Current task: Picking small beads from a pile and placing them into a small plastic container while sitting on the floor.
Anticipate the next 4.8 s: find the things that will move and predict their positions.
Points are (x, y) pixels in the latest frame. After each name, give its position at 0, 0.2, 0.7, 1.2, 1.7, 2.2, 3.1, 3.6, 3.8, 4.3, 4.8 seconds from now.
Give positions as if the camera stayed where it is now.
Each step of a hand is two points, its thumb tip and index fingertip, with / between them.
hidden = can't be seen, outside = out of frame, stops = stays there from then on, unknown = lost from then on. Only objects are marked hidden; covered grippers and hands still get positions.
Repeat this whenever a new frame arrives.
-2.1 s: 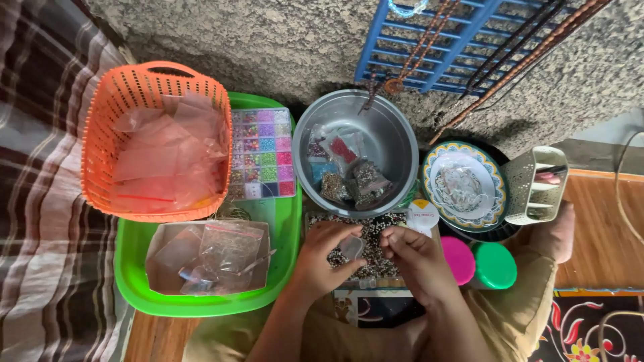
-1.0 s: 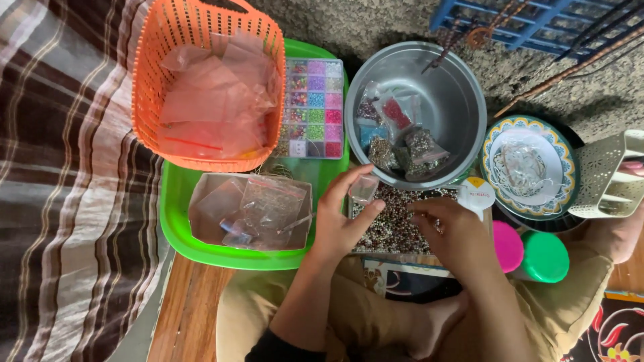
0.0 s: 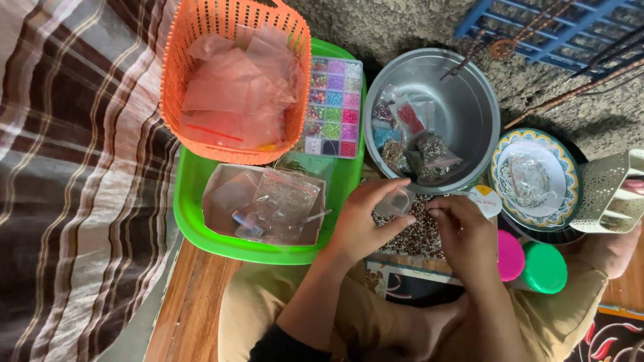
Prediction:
small clear zip bag: (394, 201) (401, 212) (379, 191) (381, 193) (384, 193) stops
left hand: (410, 218)/(407, 178) (414, 229)/(416, 188) (404, 211)/(390, 168) (406, 210)/(393, 169) (406, 210)/(395, 170) (404, 209)/(394, 170) (406, 210)/(397, 173) (406, 211)/(398, 174) (407, 208)/(398, 171) (407, 216)/(403, 178) (407, 210)/(400, 172)
right hand: (431, 212)/(424, 209) (424, 205)/(418, 200) (393, 215)/(387, 212) (390, 217)/(389, 212) (400, 218)/(397, 211) (404, 216)/(400, 211) (401, 217)/(403, 216) (401, 221)/(406, 215) (418, 212)/(412, 222) (426, 192)/(419, 181) (391, 214)/(396, 213)

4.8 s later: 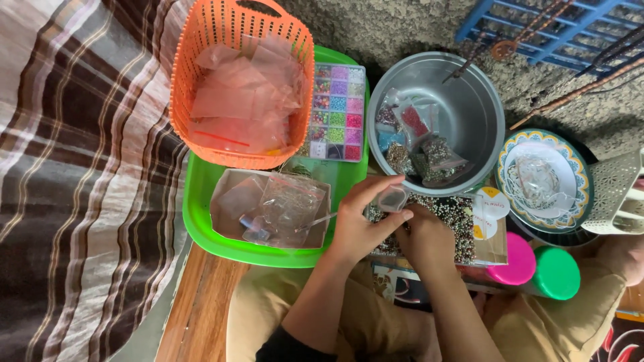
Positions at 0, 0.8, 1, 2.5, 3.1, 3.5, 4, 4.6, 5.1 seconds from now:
left hand: (411, 213)/(403, 175) (414, 214)/(409, 179) (417, 216)/(412, 181) (416, 218)/(409, 178) (416, 216)/(409, 177) (416, 214)/(409, 176) (416, 215)/(408, 177) (421, 214)/(414, 178) (422, 217)/(417, 181)
right hand: (397, 218)/(402, 217) (403, 222)/(407, 220) (421, 212)/(420, 207) (391, 248)/(390, 242) (405, 243)/(401, 231) (416, 225)/(412, 219) (440, 244)/(420, 234) (431, 239)/(427, 229) (431, 234)/(427, 228)

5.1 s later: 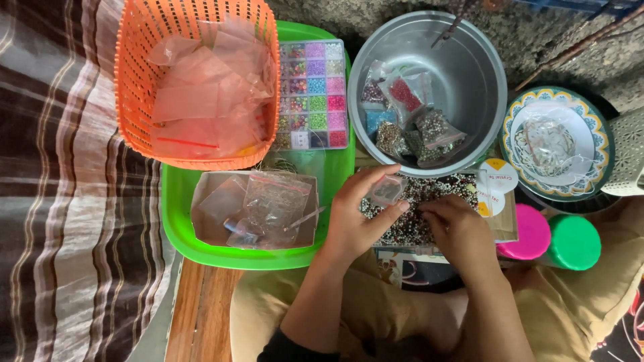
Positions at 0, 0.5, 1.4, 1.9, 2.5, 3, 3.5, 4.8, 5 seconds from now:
small clear zip bag: (386, 190) (393, 193) (402, 196) (402, 198) (403, 197) (400, 194) (395, 198) (390, 188) (391, 189)
left hand: (409, 207)/(399, 168) (413, 207)/(406, 169) (421, 212)/(415, 174) (422, 212)/(416, 174) (424, 212)/(417, 174) (419, 211)/(414, 174) (416, 210)/(412, 173) (408, 199)/(402, 165) (410, 200)/(403, 166)
right hand: (426, 218)/(421, 212) (446, 235)/(427, 232) (433, 239)/(413, 238) (432, 225)/(411, 217) (418, 230)/(417, 225) (415, 223)/(421, 230) (432, 218)/(435, 215) (413, 218)/(410, 214) (412, 218)/(409, 214)

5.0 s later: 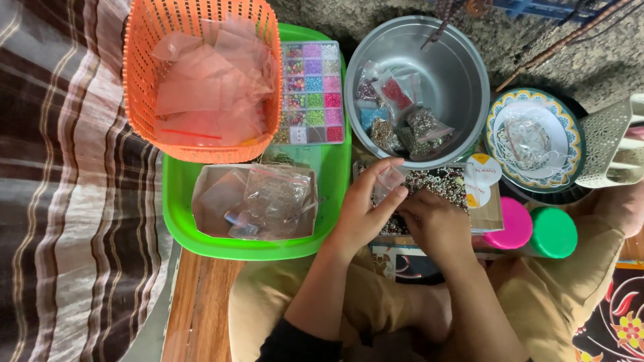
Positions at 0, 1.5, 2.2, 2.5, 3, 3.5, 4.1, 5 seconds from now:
small clear zip bag: (388, 182) (403, 192) (405, 195) (405, 196) (394, 184) (392, 188) (386, 197) (378, 185)
left hand: (406, 192)/(400, 160) (424, 215)/(410, 172) (420, 220)/(418, 174) (420, 219)/(419, 175) (405, 193)/(409, 163) (407, 193)/(410, 164) (411, 201)/(403, 196) (397, 203)/(381, 166)
right hand: (407, 213)/(404, 210) (425, 189)/(427, 193) (442, 200)/(431, 206) (443, 195)/(438, 194) (412, 225)/(410, 217) (403, 221)/(411, 220) (442, 202)/(437, 191) (406, 224)/(410, 226)

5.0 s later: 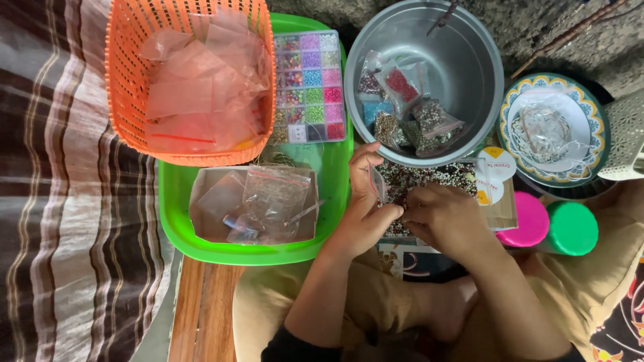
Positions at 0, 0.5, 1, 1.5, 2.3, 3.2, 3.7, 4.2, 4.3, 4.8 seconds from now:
small clear zip bag: (377, 184) (381, 183) (406, 196) (401, 191) (382, 190) (367, 185) (368, 190) (375, 186) (376, 184) (369, 180)
left hand: (398, 202)/(380, 164) (396, 201)/(384, 161) (431, 219)/(422, 171) (431, 218)/(420, 168) (408, 193)/(405, 191) (405, 201)/(376, 170) (411, 197)/(385, 188) (398, 211)/(372, 162) (397, 213)/(374, 162) (395, 197)/(372, 160)
right hand: (409, 221)/(413, 223) (402, 211)/(408, 212) (428, 195)/(425, 191) (446, 199)/(434, 212) (419, 210)/(403, 232) (389, 216)/(384, 228) (400, 212)/(397, 226) (382, 221)/(381, 219) (381, 220)/(379, 216) (373, 225)/(382, 226)

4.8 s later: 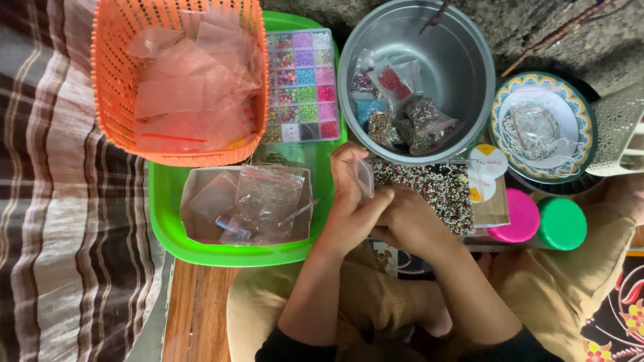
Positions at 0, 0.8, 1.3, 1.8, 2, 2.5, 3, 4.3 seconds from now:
small clear zip bag: (363, 177) (363, 180) (365, 185) (388, 202) (381, 194) (377, 182) (384, 175) (369, 166)
left hand: (390, 194)/(366, 156) (392, 191)/(373, 158) (399, 192)/(380, 165) (411, 214)/(404, 191) (413, 202)/(395, 189) (392, 204)/(381, 157) (408, 194)/(395, 154) (391, 177)/(378, 144)
right hand: (367, 222)/(377, 223) (368, 220)/(383, 220) (392, 213)/(397, 214) (407, 205)/(404, 196) (427, 192)/(417, 182) (387, 221)/(386, 222) (392, 221)/(389, 221) (381, 218)/(368, 214)

